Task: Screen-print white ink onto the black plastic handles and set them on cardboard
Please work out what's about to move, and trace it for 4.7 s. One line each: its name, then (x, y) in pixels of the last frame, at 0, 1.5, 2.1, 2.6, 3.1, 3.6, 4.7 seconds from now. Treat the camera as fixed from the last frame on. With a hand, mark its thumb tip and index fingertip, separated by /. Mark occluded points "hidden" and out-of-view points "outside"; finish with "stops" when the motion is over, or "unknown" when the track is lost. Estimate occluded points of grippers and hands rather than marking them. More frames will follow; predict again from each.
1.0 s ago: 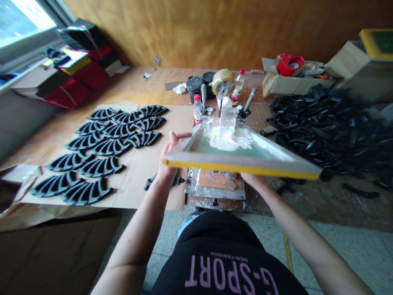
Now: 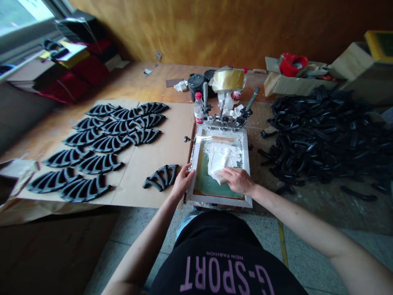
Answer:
yellow-edged screen printing frame: (220, 166) (254, 119) (254, 119) (254, 119) (254, 119) (254, 119) (221, 165)
ink-covered squeegee: (220, 175) hidden hidden hidden (233, 109) (233, 109) (221, 172)
fan-shaped bunch of black handles: (163, 177) (163, 177) (161, 177) (158, 174) (137, 155) stops
left hand: (195, 171)/(193, 165) (153, 185)/(159, 192) (177, 182)/(167, 176) (173, 182)/(167, 177) (146, 163)/(142, 156) (160, 151)/(156, 146) (195, 168)/(194, 164)
right hand: (225, 174)/(219, 174) (262, 152)/(258, 151) (226, 166)/(224, 165) (169, 182)/(175, 180) (144, 179)/(146, 173) (203, 171)/(201, 159) (227, 170)/(222, 173)

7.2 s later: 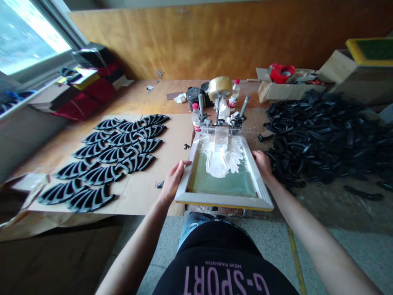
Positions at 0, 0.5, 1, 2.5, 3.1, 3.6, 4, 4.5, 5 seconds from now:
yellow-edged screen printing frame: (222, 170) (219, 172) (220, 172) (237, 119) (221, 171) (219, 171) (219, 171) (239, 120) (231, 119)
ink-covered squeegee: (222, 138) (220, 176) (219, 153) hidden (222, 144) (220, 174) (218, 158) hidden hidden
black plastic handle: hidden hidden hidden (237, 163) hidden hidden hidden (221, 170) (156, 192)
left hand: (185, 162)/(191, 162) (194, 175)/(193, 171) (194, 174)/(192, 168) (174, 159)/(174, 165) (190, 172)/(190, 166) (194, 175)/(193, 171) (193, 174)/(191, 168) (175, 130)/(187, 129) (165, 190)/(171, 195)
right hand: (248, 156)/(243, 155) (225, 175)/(221, 177) (218, 160)/(214, 151) (241, 169)/(236, 161) (241, 150)/(240, 143) (225, 175)/(222, 177) (217, 163)/(214, 156) (231, 165)/(235, 166) (259, 167)/(252, 167)

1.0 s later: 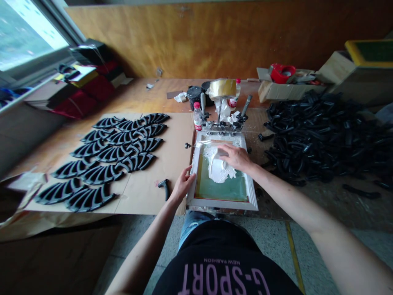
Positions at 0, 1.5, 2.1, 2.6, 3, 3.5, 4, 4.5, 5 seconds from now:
yellow-edged screen printing frame: (222, 171) (239, 118) (223, 170) (221, 170) (221, 170) (244, 119) (237, 117) (237, 117) (227, 166)
ink-covered squeegee: (221, 152) hidden (224, 144) (222, 173) (220, 157) hidden hidden hidden (224, 135)
black plastic handle: hidden (239, 162) hidden hidden hidden (223, 170) (158, 191) (158, 198) (156, 197)
left hand: (196, 173)/(193, 167) (176, 158)/(176, 164) (193, 171)/(192, 165) (196, 175)/(195, 170) (196, 173)/(193, 167) (180, 129)/(190, 128) (166, 189)/(172, 194) (171, 169)/(168, 176) (184, 156)/(192, 156)
right hand: (221, 159)/(217, 150) (243, 168)/(237, 160) (243, 150)/(242, 143) (227, 174)/(224, 176) (220, 162)/(216, 155) (232, 164)/(237, 165) (261, 167)/(254, 166) (235, 170)/(228, 164) (249, 153)/(246, 153)

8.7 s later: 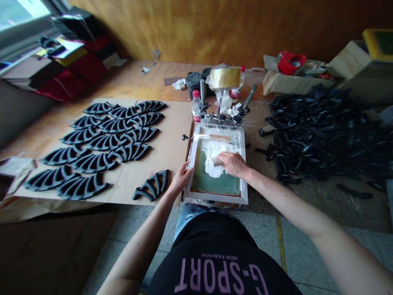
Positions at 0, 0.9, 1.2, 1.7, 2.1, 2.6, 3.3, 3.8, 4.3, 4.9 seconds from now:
yellow-edged screen printing frame: (217, 165) (229, 148) (247, 110) stops
ink-covered squeegee: (217, 161) (223, 111) stops
fan-shaped bunch of black handles: (152, 185) (152, 185) (152, 185) (152, 185) (149, 186) (147, 179) (125, 174) stops
black plastic handle: hidden hidden (219, 164) (148, 198) hidden hidden hidden hidden hidden hidden
black plastic handle: hidden hidden hidden hidden hidden hidden hidden hidden (321, 163) (290, 148)
left hand: (193, 168)/(191, 162) (169, 133)/(186, 137) (181, 131)/(191, 132) (150, 189)/(159, 192) (140, 191)/(145, 201) (153, 190)/(147, 181) (131, 179)/(123, 171) (176, 170)/(173, 166) (179, 172)/(173, 171) (181, 162)/(178, 161)
right hand: (222, 161)/(218, 161) (252, 129)/(253, 125) (227, 164)/(230, 166) (162, 191)/(164, 193) (159, 191)/(162, 186) (156, 191)/(158, 183) (159, 175)/(157, 168) (330, 172)/(330, 172) (318, 163)/(324, 161) (288, 156)/(289, 150)

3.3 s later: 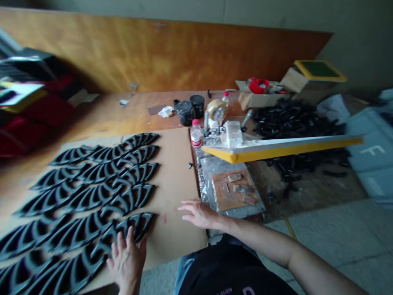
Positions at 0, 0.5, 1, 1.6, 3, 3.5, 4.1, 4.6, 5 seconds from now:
yellow-edged screen printing frame: (270, 151) (270, 151) (270, 151) (270, 151) (241, 186) (242, 186) (279, 172) (280, 144) (280, 144)
ink-covered squeegee: (233, 133) (233, 133) (233, 133) (233, 133) (234, 166) (241, 185) (234, 128) stops
black plastic handle: hidden hidden (309, 158) (292, 153) hidden hidden hidden (233, 193) (192, 185)
left hand: (146, 234)/(132, 227) (198, 204)/(191, 200) (201, 205)/(192, 206) (203, 194)/(196, 193) (214, 191)/(207, 185) (215, 191)/(210, 187) (210, 164)/(215, 163) (236, 190)/(237, 196) (196, 184)/(194, 189)
right hand: (185, 217)/(179, 209) (319, 164)/(318, 164) (306, 158)/(309, 156) (292, 161)/(289, 155) (236, 169)/(233, 165) (246, 186)/(242, 188) (261, 147)/(258, 149) (241, 192)/(240, 194) (269, 168)/(264, 169)

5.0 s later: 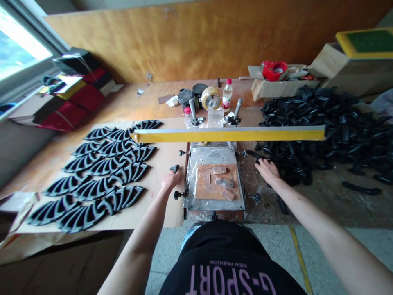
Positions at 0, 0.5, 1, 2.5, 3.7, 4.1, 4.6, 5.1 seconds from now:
yellow-edged screen printing frame: (227, 134) (231, 133) (217, 180) (232, 148) (234, 134) (229, 153) (217, 177) (217, 177)
ink-covered squeegee: (215, 118) (215, 118) (215, 118) (215, 118) (215, 118) (215, 118) (212, 160) (214, 182)
black plastic handle: (255, 156) (218, 173) hidden (220, 177) (168, 180) stops
black plastic handle: hidden hidden hidden hidden (233, 168) (218, 176) hidden hidden
left hand: (181, 170)/(178, 175) (171, 137)/(180, 144) (181, 171)/(188, 170) (168, 143)/(178, 143) (173, 164)/(171, 167) (162, 143)/(182, 146) (192, 179)/(189, 171) (192, 178)/(191, 174)
right hand: (262, 166)/(257, 167) (222, 176)/(216, 174) unknown

